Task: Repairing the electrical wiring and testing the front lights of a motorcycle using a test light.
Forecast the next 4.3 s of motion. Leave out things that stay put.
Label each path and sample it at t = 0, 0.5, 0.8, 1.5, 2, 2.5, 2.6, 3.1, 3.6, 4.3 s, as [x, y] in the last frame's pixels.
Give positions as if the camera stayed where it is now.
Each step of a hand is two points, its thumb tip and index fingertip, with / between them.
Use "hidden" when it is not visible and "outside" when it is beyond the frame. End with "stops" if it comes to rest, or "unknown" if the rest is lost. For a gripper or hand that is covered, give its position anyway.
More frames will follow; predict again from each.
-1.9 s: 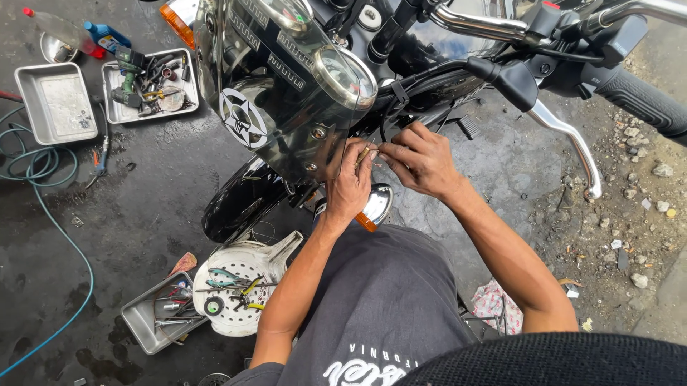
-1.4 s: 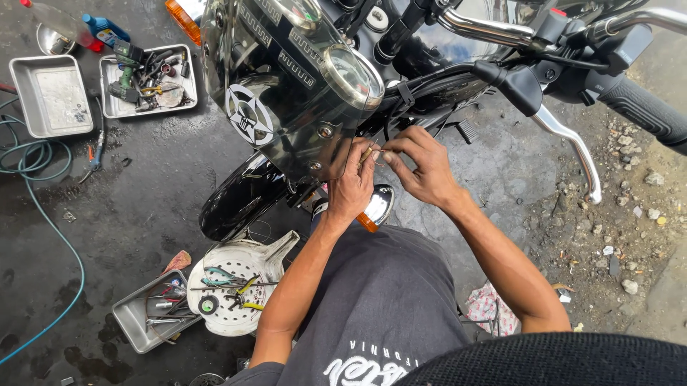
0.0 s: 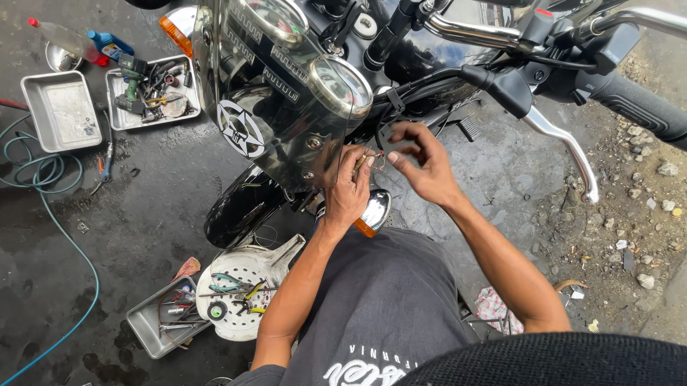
black cable with red and yellow wire ends: [382, 152] [392, 148] [396, 146] [393, 144] [396, 147] [395, 144] [394, 145] [393, 147] [398, 153] [404, 154]
left hand: [367, 154]/[373, 153] [371, 154]/[380, 150] [378, 152]/[380, 150] [381, 154]/[383, 153] [381, 156]/[379, 153] [378, 152]/[380, 153] [373, 149]/[379, 151] [380, 155]/[381, 153] [385, 158]/[383, 158] [383, 168]/[386, 151]

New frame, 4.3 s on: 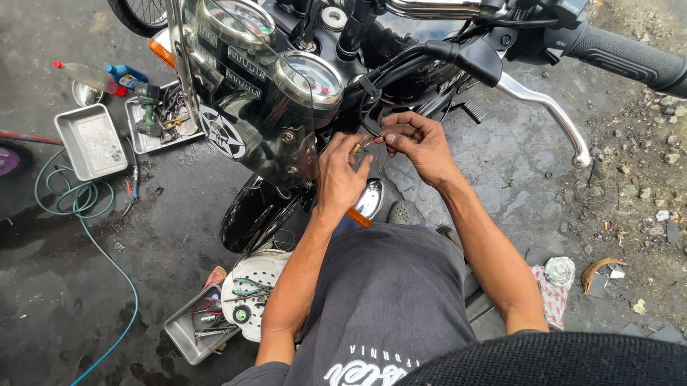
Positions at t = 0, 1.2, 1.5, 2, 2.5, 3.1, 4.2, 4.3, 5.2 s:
brass test light probe: [356, 151] [330, 233] [315, 261] [277, 293] [286, 292] [270, 293] stops
black electrical tape roll with green core: [242, 314] [242, 314] [242, 314] [242, 314] [242, 314] [222, 326] hidden hidden hidden
black cable with red and yellow wire ends: [379, 137] [340, 157] hidden hidden hidden hidden [378, 143] [379, 143] [379, 150]
left hand: [368, 155]/[368, 138] [311, 234]/[325, 224] [288, 277]/[290, 268] [254, 301]/[259, 298] [250, 291]/[256, 294] [216, 315]/[217, 320] [363, 164]/[377, 137] [365, 157]/[372, 144] [376, 151]/[377, 149]
right hand: [385, 138]/[386, 121] [370, 238]/[368, 228] [306, 291]/[301, 281] [266, 307]/[251, 293] [309, 285]/[313, 274] [318, 283]/[318, 270] [384, 149]/[378, 143] stops

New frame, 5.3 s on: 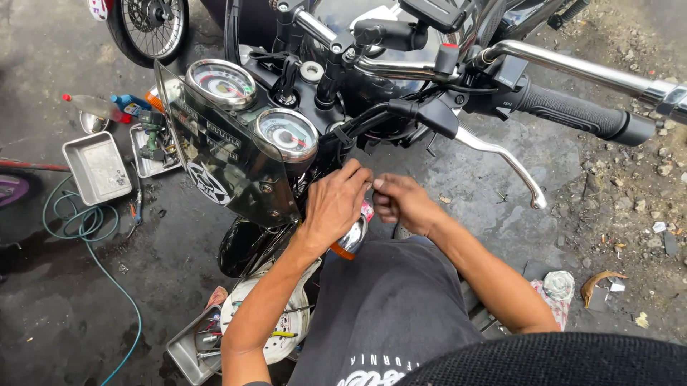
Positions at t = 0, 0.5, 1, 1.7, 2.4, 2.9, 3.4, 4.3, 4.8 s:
black electrical tape roll with green core: hidden hidden hidden hidden hidden [337, 269] [341, 306] [357, 207] hidden
black cable with red and yellow wire ends: [370, 180] [371, 185] [373, 187] [374, 186] [360, 181] [360, 181] [360, 181] [360, 181] [352, 178]
left hand: [367, 185]/[371, 183] [366, 188]/[370, 186] [366, 190]/[369, 189] [365, 190]/[367, 189] [362, 210]/[371, 199] [316, 241]/[322, 238] [311, 304]/[313, 300] [334, 198]/[331, 184] [327, 193]/[326, 178]
right hand: [375, 182]/[378, 189] [375, 188]/[374, 191] [377, 186]/[375, 199] [385, 182]/[377, 195] [405, 203]/[394, 208] [349, 275]/[347, 259] [339, 291]/[329, 276] [359, 207]/[359, 200] [343, 186]/[343, 184]

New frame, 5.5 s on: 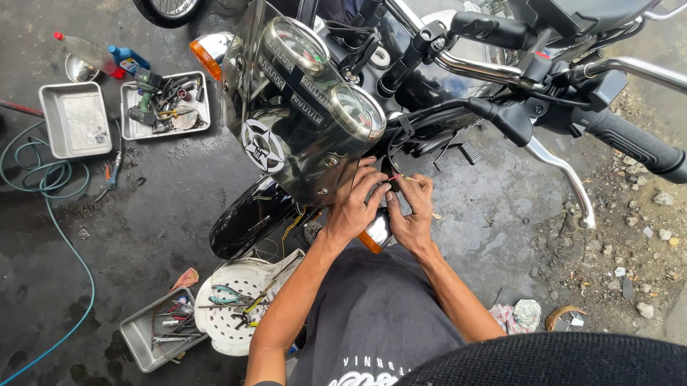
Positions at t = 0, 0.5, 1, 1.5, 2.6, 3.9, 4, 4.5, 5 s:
black electrical tape roll with green core: hidden hidden [397, 166] [385, 175] [201, 312] [388, 164] [389, 163] [373, 177] [373, 174]
left hand: [387, 183]/[387, 178] [385, 183]/[385, 186] [385, 184]/[382, 187] [380, 179]/[373, 166] [262, 241]/[263, 235] [381, 181]/[377, 183] [379, 181]/[373, 185] [375, 180]/[357, 180] [376, 179]/[367, 152]
right hand: [390, 193]/[393, 172] [381, 189]/[395, 165] [392, 180]/[398, 173] [396, 179]/[416, 147] [220, 334]/[200, 316] [392, 173]/[393, 165] [393, 172]/[395, 165] [404, 168]/[410, 157] [367, 195]/[366, 179]

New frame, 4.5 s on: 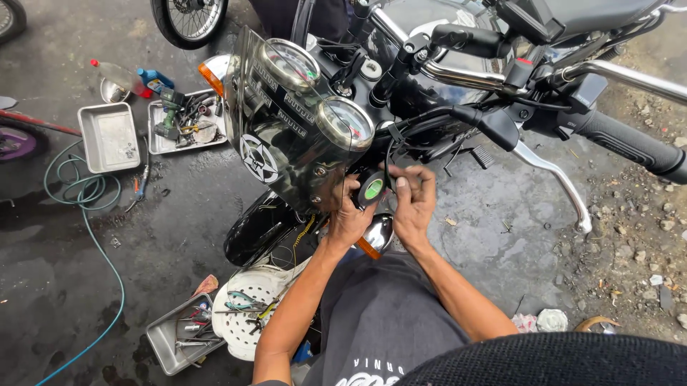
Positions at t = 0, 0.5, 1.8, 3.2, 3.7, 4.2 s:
black electrical tape roll with green core: [371, 190] [370, 187] [401, 171] [385, 184] [397, 204] [401, 191]
left hand: [374, 192]/[356, 193] [376, 191]/[364, 166] [383, 189]/[388, 190] [376, 209]/[372, 202] [375, 197]/[377, 194] [382, 194]/[384, 185]
right hand: [400, 180]/[406, 169] [363, 208]/[362, 192] [387, 197]/[395, 174] [375, 211]/[383, 178] [386, 225]/[399, 205] [394, 210]/[397, 196]

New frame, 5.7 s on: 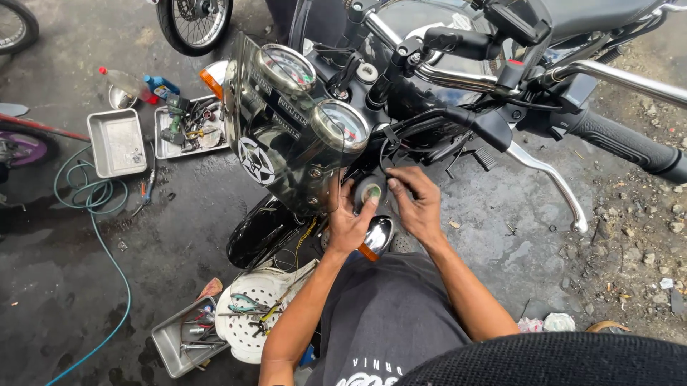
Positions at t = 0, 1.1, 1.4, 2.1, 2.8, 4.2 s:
black electrical tape roll with green core: [370, 194] [397, 185] [398, 173] [381, 175] [368, 197] [389, 189]
black cable with red and yellow wire ends: [388, 176] [385, 182] [384, 184] [369, 184] [391, 175] [390, 177]
left hand: [371, 201]/[345, 167] [378, 182]/[378, 183] [377, 181]/[377, 184] [361, 198]/[364, 163] [373, 209]/[363, 175] [378, 184]/[378, 180]
right hand: [393, 180]/[387, 170] [383, 193]/[393, 184] [382, 188]/[391, 180] [368, 192]/[375, 184] [394, 180]/[393, 177] [378, 203]/[392, 198]

